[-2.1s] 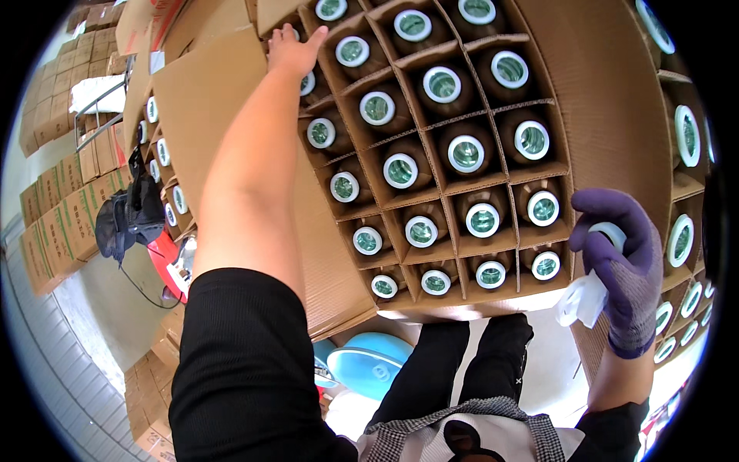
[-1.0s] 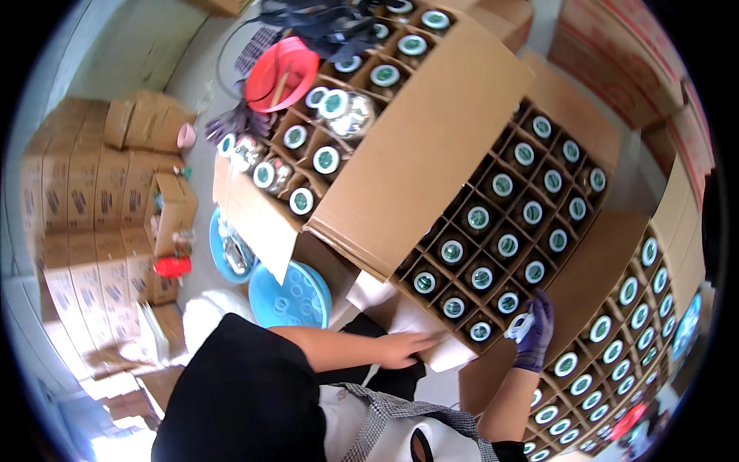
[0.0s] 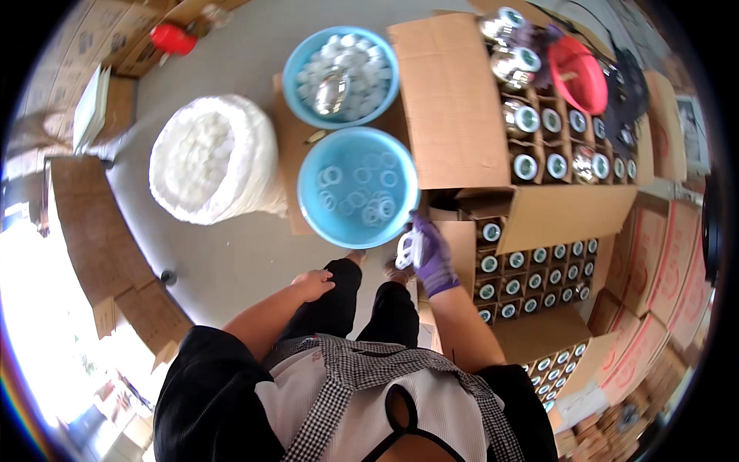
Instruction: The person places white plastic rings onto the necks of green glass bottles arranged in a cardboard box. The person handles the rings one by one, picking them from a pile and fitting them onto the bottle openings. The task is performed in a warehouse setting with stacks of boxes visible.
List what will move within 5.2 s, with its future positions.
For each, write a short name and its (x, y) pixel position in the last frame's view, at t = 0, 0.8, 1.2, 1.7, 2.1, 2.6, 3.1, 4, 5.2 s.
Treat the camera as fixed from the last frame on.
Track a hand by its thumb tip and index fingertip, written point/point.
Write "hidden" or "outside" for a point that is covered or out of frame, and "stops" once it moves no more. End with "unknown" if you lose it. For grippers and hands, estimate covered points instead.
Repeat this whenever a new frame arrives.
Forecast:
left hand: (334, 285)/(331, 277) (304, 260)/(301, 259) (310, 230)/(308, 227) (383, 352)/(382, 345) outside (344, 448)/(340, 440) (396, 415)/(395, 408) (319, 442)/(321, 436) outside
right hand: (424, 222)/(413, 215) (409, 287)/(405, 290) (372, 339)/(365, 338) (359, 359)/(356, 353) (389, 426)/(391, 416) (336, 435)/(339, 428) (207, 331)/(208, 322) (268, 434)/(271, 430) outside

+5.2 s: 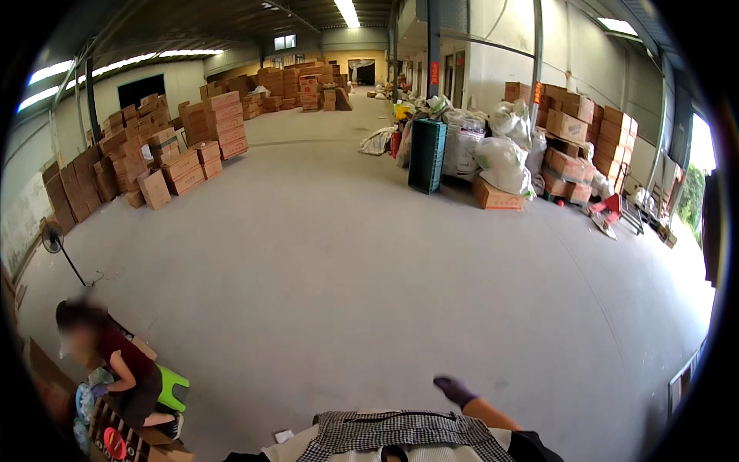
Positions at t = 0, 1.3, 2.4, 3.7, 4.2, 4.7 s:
left hand: (310, 421)/(308, 420) (313, 100)/(329, 93) (330, 92)/(327, 93) (334, 116)/(335, 116) (339, 122)/(339, 123) (355, 121)/(355, 122)
right hand: (434, 381)/(434, 377) (406, 236)/(409, 240) (378, 178)/(381, 182) (364, 140)/(366, 143) (359, 115)/(362, 116) (398, 118)/(404, 119)

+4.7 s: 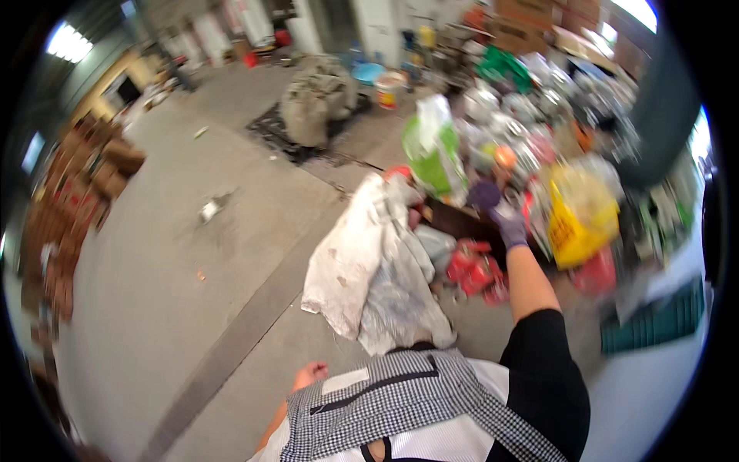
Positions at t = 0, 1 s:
drinking bottle with orange lid: (501, 165) (489, 154)
left hand: (322, 371)/(320, 367) (367, 277)/(350, 249)
right hand: (488, 213)/(513, 205) (472, 168)/(495, 147)

